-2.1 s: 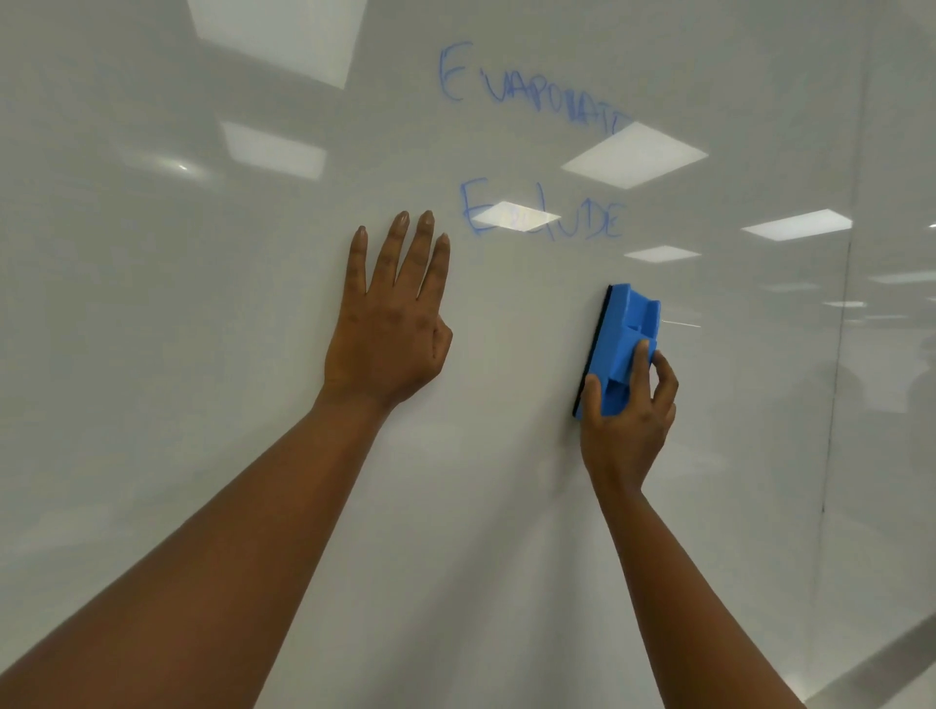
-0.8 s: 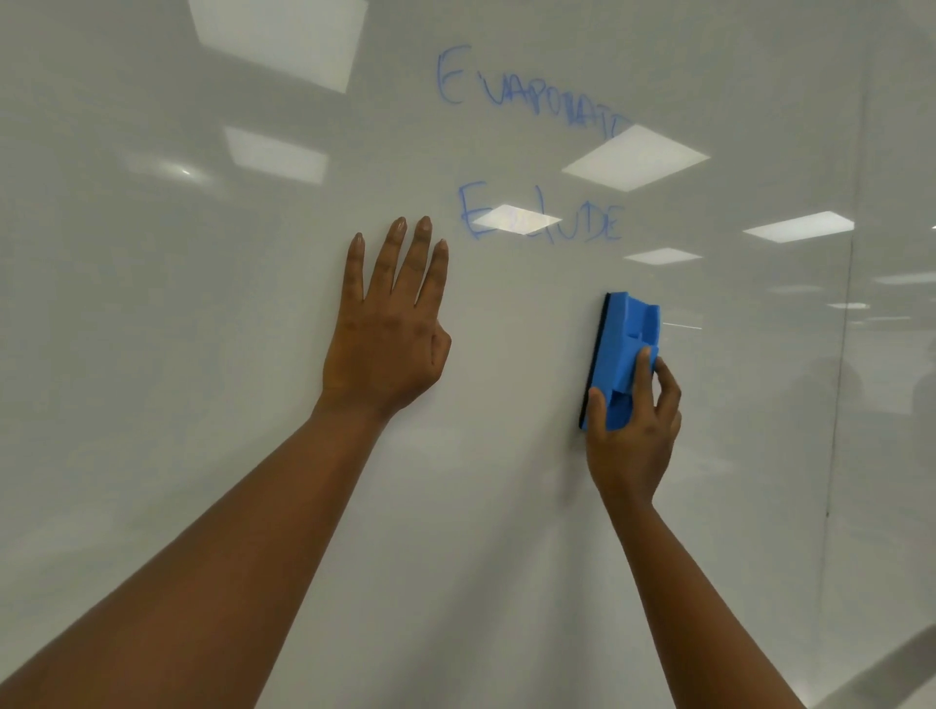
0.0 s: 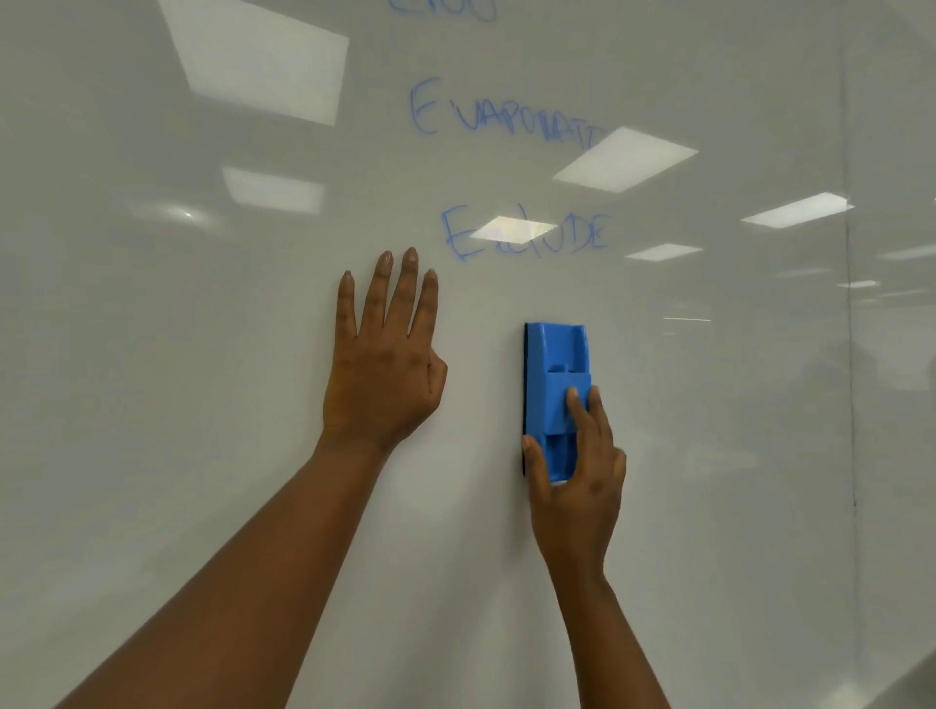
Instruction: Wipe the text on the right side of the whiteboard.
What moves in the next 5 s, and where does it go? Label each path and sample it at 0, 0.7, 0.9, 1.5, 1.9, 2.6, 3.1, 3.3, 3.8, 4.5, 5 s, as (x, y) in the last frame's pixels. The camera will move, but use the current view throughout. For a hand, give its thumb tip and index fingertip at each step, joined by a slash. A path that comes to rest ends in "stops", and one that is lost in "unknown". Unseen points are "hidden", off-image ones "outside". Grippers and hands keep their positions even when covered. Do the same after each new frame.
blue whiteboard eraser: (557, 402) (553, 410) (552, 411) (611, 274) (563, 261) (535, 253) (581, 239) (471, 258) (463, 251) (478, 270) (510, 267)
left hand: (418, 339)/(423, 268) (424, 340)/(424, 270) (424, 341)/(424, 271) (424, 341)/(423, 275) (426, 342)/(424, 276) (426, 345)/(426, 278) (425, 346)/(425, 279) (428, 343)/(420, 276) (431, 345)/(424, 288) (430, 352)/(427, 294) (404, 299)/(413, 239)
right hand: (525, 437)/(578, 387) (521, 465)/(573, 419) (518, 470)/(572, 419) (584, 310)/(636, 269) (542, 313)/(586, 256) (528, 310)/(564, 246) (554, 282)/(603, 226) (465, 323)/(497, 250) (452, 317)/(487, 243) (479, 337)/(506, 266) (505, 333)/(533, 256)

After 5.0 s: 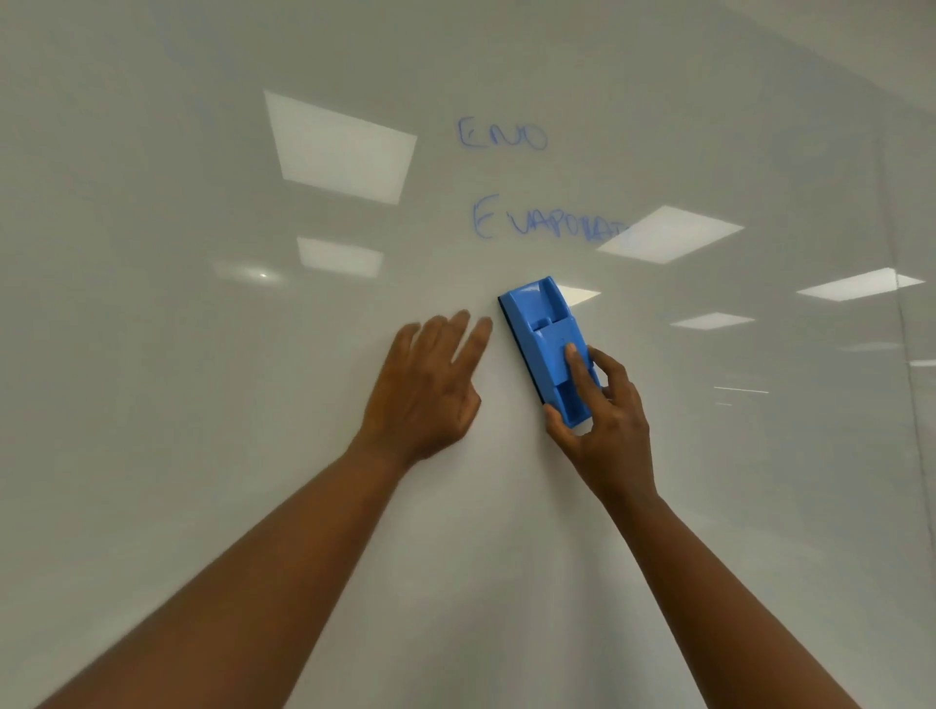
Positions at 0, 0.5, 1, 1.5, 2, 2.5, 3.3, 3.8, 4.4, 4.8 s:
blue whiteboard eraser: (551, 351) (551, 352) (535, 297) (480, 257) (508, 262) (495, 238) (560, 231) (575, 249) (621, 243) (630, 249)
left hand: (458, 378)/(468, 326) (413, 294)/(422, 238) (415, 296)/(419, 237) (413, 298)/(415, 226) (415, 297)/(416, 228) (419, 294)/(418, 227) (415, 295)/(418, 234) (414, 296)/(421, 240) (415, 298)/(419, 249) (415, 298)/(417, 249)
right hand: (546, 409)/(573, 343) (544, 411)/(573, 346) (527, 353)/(558, 293) (481, 313)/(503, 253) (499, 311)/(529, 257) (481, 284)/(515, 228) (551, 274)/(581, 221) (555, 291)/(592, 242) (595, 277)/(637, 234) (608, 288)/(647, 242)

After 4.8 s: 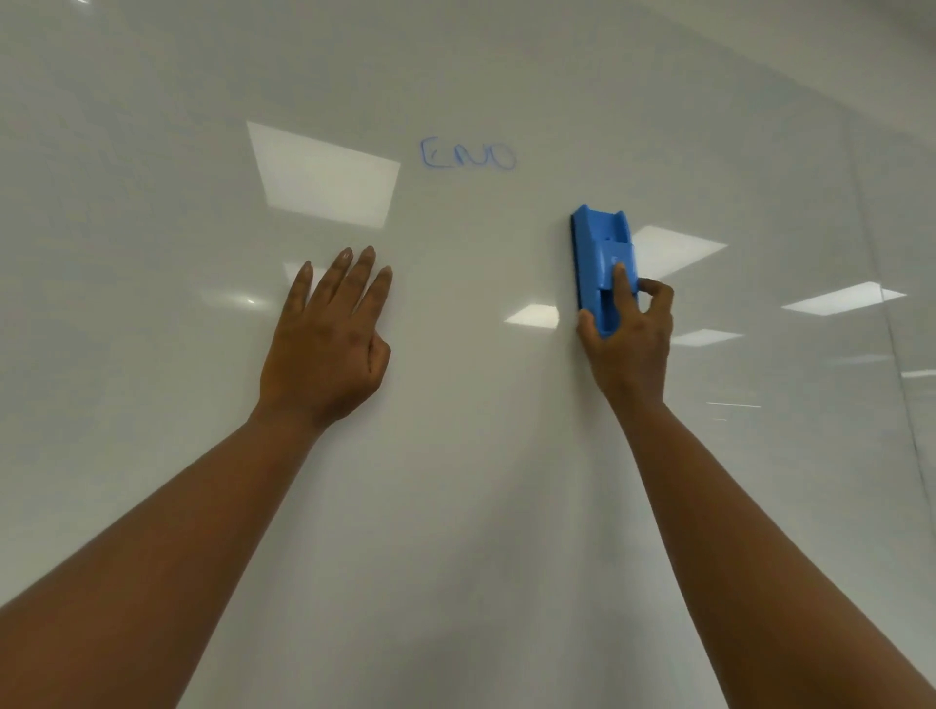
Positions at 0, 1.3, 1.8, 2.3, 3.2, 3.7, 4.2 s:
blue whiteboard eraser: (605, 269) (599, 319) (556, 212) (528, 179) (446, 170) (427, 166) (437, 162)
left hand: (371, 326)/(377, 273) (371, 324)/(375, 272) (360, 307)/(374, 253) (361, 304)/(373, 256) (363, 309)/(368, 262) (356, 323)/(364, 274) (342, 355)/(357, 309)
right hand: (585, 309)/(623, 260) (563, 355)/(615, 313) (521, 249)/(570, 206) (502, 220)/(541, 173) (430, 224)/(465, 160) (411, 220)/(444, 155) (413, 214)/(452, 150)

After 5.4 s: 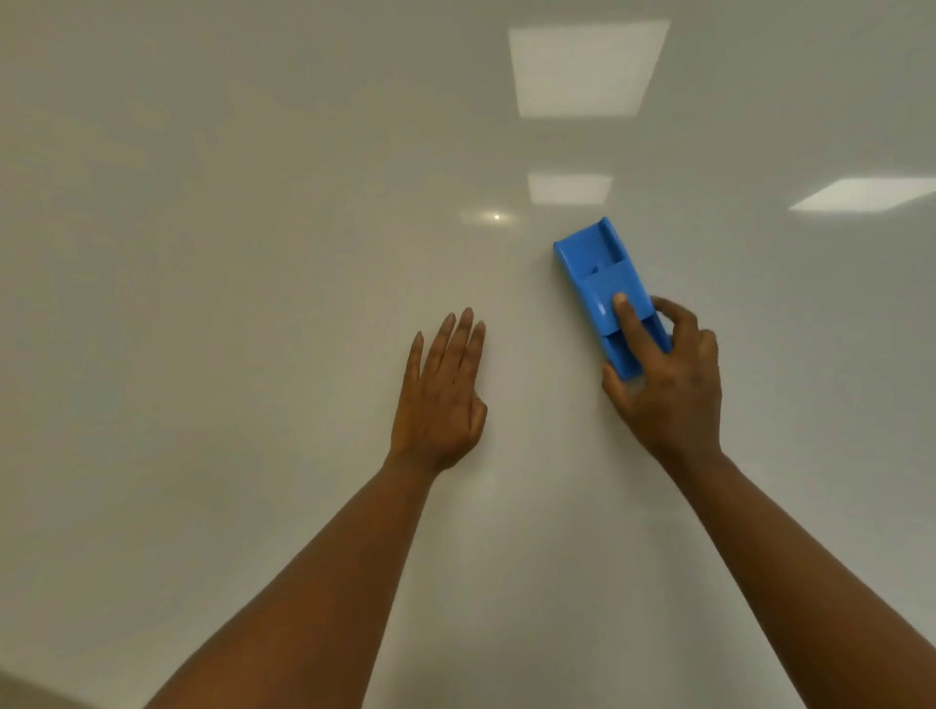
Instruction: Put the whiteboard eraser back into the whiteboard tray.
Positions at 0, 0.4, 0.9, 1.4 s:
blue whiteboard eraser: (611, 298) (576, 400) (468, 652) outside
left hand: (469, 392)/(476, 327) (424, 433)/(439, 366) (423, 457)/(438, 392) (433, 462)/(437, 395)
right hand: (609, 366)/(626, 297) (587, 469)/(631, 393) outside/(504, 623) outside

